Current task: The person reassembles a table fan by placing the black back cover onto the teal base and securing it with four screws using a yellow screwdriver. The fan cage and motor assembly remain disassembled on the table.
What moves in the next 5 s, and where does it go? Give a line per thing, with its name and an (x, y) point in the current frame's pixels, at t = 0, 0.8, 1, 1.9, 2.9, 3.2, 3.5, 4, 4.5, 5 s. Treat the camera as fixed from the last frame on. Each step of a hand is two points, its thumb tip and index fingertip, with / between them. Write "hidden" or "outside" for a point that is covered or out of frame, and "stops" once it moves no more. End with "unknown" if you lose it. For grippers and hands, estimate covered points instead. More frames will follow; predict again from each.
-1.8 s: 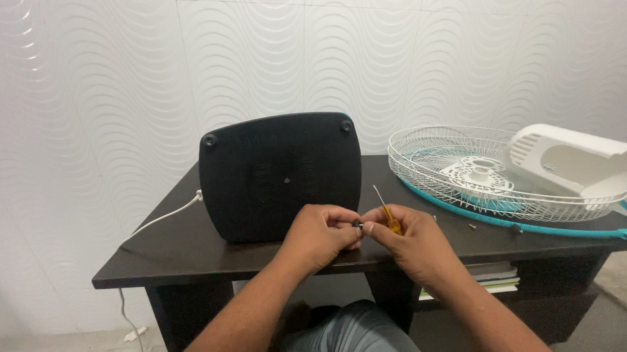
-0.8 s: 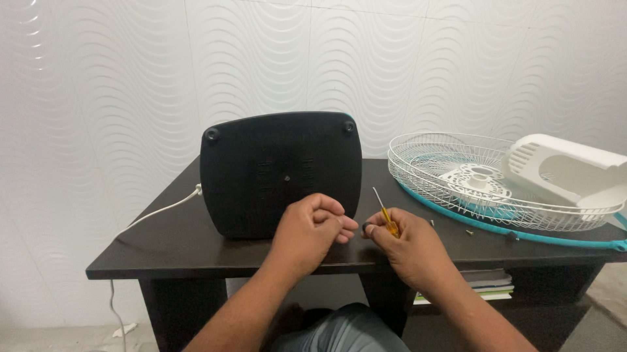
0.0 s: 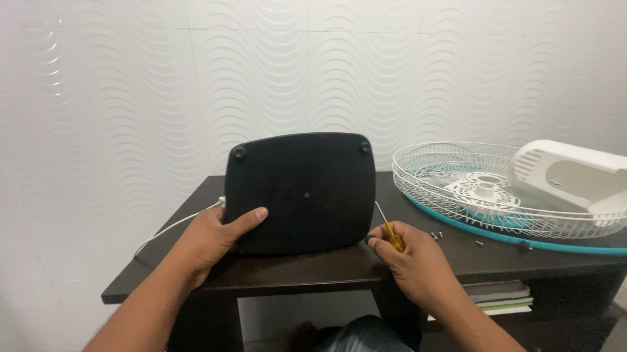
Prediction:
teal fan base with black cover: (301, 194) (327, 188) (327, 189) (330, 194) stops
yellow screwdriver: (390, 231) (312, 244) (308, 246) (313, 240) (328, 266) stops
black rubber foot with screw: (369, 240) (291, 251) (288, 253) (287, 252) (297, 249) stops
left hand: (266, 209)/(253, 218) (296, 211)/(285, 229) (296, 211)/(284, 230) (292, 217)/(290, 224) (295, 240)/(292, 228) stops
right hand: (371, 240)/(374, 248) (295, 254)/(295, 255) (293, 258)/(292, 253) (291, 252)/(300, 263) (333, 281)/(335, 271) (331, 271)/(331, 259) (330, 273)/(328, 256) (320, 267)/(326, 259) (321, 265)/(335, 267) (329, 274)/(340, 266)

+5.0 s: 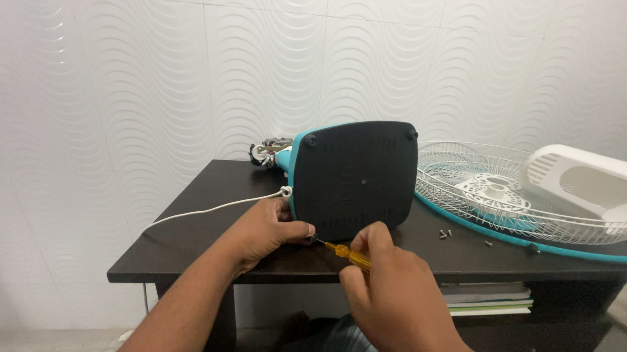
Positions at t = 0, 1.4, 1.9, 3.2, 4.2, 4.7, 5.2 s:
yellow screwdriver: (350, 255) (351, 253) (351, 255) (342, 257) (334, 255) (322, 250) (319, 246)
left hand: (314, 230)/(310, 219) (314, 222)/(312, 216) (316, 215)/(312, 216) (316, 214)/(312, 216) (317, 217)/(313, 219) (317, 222)/(310, 220) (317, 222)/(312, 222)
right hand: (348, 264)/(358, 256) (349, 257)/(361, 256) (350, 264)/(359, 256) (349, 259)/(354, 280) (334, 265)/(343, 258) (329, 256)/(319, 273) (336, 276)/(332, 261)

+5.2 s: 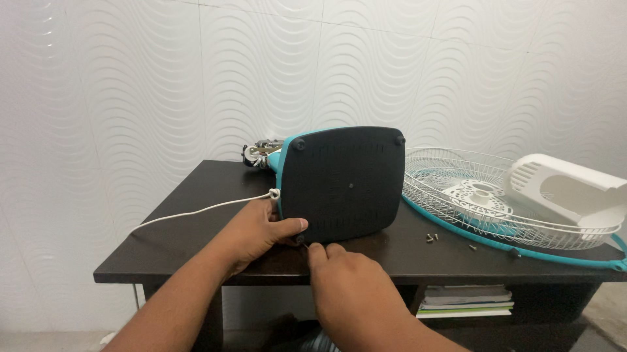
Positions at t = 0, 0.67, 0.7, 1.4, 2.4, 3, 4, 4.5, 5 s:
teal fan base with black cover: (342, 184) (343, 183) (343, 183) (342, 183) (342, 184) (342, 184) (334, 184) (318, 184) (317, 184)
yellow screwdriver: (308, 247) (313, 244) (311, 245) (307, 245) (314, 250) (309, 248) (309, 259) (460, 245) (537, 246)
black rubber foot with screw: (300, 239) (303, 237) (303, 237) (301, 238) (298, 239) (299, 239) (287, 240) (270, 244) (270, 244)
left hand: (306, 224)/(301, 224) (306, 224)/(300, 222) (305, 224)/(299, 223) (307, 223)/(301, 223) (305, 225)/(297, 225) (307, 224)/(301, 227) (305, 215)/(290, 214) (286, 216)/(274, 209) (288, 215)/(272, 207)
right hand: (323, 277)/(320, 263) (322, 261)/(326, 256) (325, 266)/(326, 255) (316, 252)/(313, 257) (321, 250)/(319, 251) (313, 260)/(320, 265) (314, 257)/(305, 279) (445, 241)/(457, 267) (505, 252)/(522, 260)

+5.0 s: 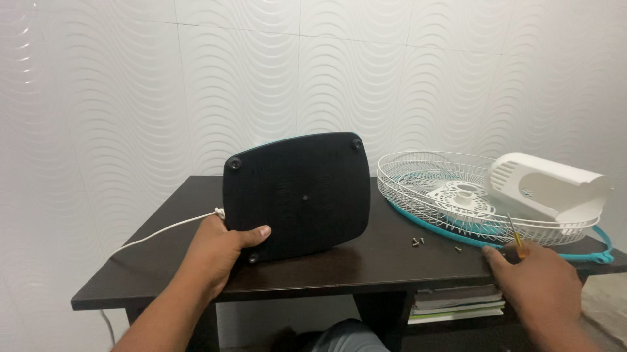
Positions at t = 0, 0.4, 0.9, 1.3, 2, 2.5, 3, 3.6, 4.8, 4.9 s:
yellow screwdriver: (519, 244) (517, 244) (462, 251) (382, 225) (376, 232) (367, 235) (367, 235) (382, 225) stops
black rubber foot with screw: (507, 254) (508, 250) (435, 241) (359, 231) (349, 246) (340, 254) (335, 253) hidden hidden hidden
right hand: (489, 253)/(507, 259) (500, 253)/(509, 253) (446, 253)/(455, 244) (362, 227)/(362, 224) (352, 246)/(356, 248) (341, 260)/(350, 254) (340, 256)/(348, 256) (356, 230)/(371, 244) (362, 235)/(361, 235) (360, 237)/(361, 237)

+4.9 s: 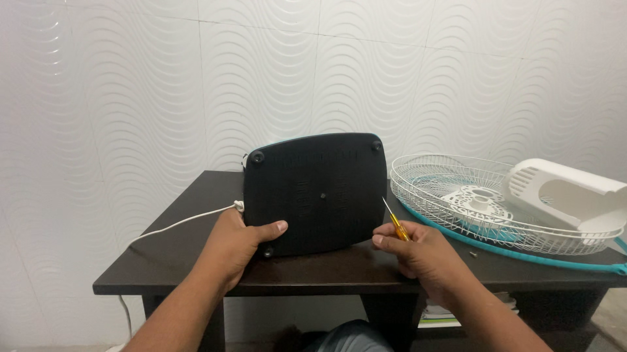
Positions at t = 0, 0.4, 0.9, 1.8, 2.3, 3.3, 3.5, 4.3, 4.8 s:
teal fan base with black cover: (315, 195) (315, 196) (316, 195) (317, 195) (308, 197) (297, 195) (298, 197) (298, 196) (286, 184)
yellow screwdriver: (398, 226) (396, 223) (400, 222) (394, 224) (393, 228) (384, 238) (385, 236) (385, 230) (376, 219)
black rubber foot with screw: (267, 253) (267, 254) (268, 254) (268, 254) (254, 253) hidden hidden hidden hidden
black rubber foot with screw: hidden hidden (381, 232) (381, 235) (377, 236) (363, 246) (364, 245) (362, 241) (358, 225)
left hand: (286, 225)/(272, 214) (286, 224)/(273, 213) (285, 226)/(269, 216) (286, 226)/(271, 215) (271, 192)/(270, 210) (256, 184)/(238, 212) (259, 185)/(223, 207) (258, 183)/(226, 206) (240, 178)/(240, 187)
right hand: (375, 237)/(375, 237) (384, 229)/(376, 233) (388, 224)/(380, 237) (388, 230)/(382, 239) (381, 237)/(377, 240) (365, 250)/(366, 252) (366, 249)/(369, 252) (365, 243)/(375, 225) (359, 226)/(360, 234)

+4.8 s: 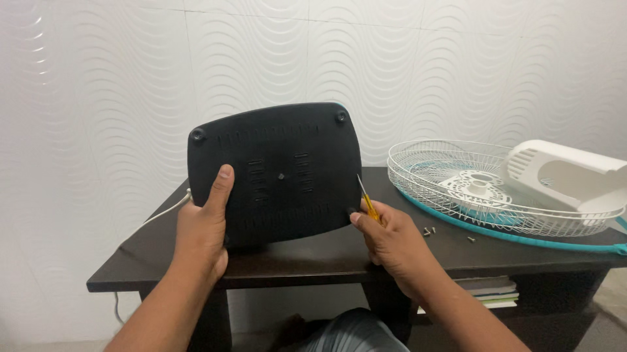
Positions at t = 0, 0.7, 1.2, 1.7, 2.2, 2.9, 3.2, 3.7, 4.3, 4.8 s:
teal fan base with black cover: (276, 174) (256, 162) (303, 145) (306, 145) stops
yellow screwdriver: (369, 205) (356, 201) (377, 201) (377, 203) (385, 231) (389, 233) (388, 236) (376, 226) (381, 223) (385, 223)
black rubber foot with screw: hidden (196, 227) (231, 182) (234, 182) (237, 179) (237, 179) (236, 179) (239, 176) stops
black rubber foot with screw: (352, 212) (331, 207) (354, 210) (356, 211) (355, 214) stops
left hand: (228, 169)/(230, 179) (323, 201)/(330, 204) (346, 201)/(350, 204) (349, 209)/(353, 212) stops
right hand: (352, 213)/(354, 222) (335, 208)/(334, 216) (361, 206)/(356, 214) (366, 208)/(355, 216) (393, 234)/(393, 245) (385, 243)/(387, 217) (381, 242)/(383, 218) (382, 229)/(392, 236) (385, 220)/(402, 227) (392, 223)/(407, 239)

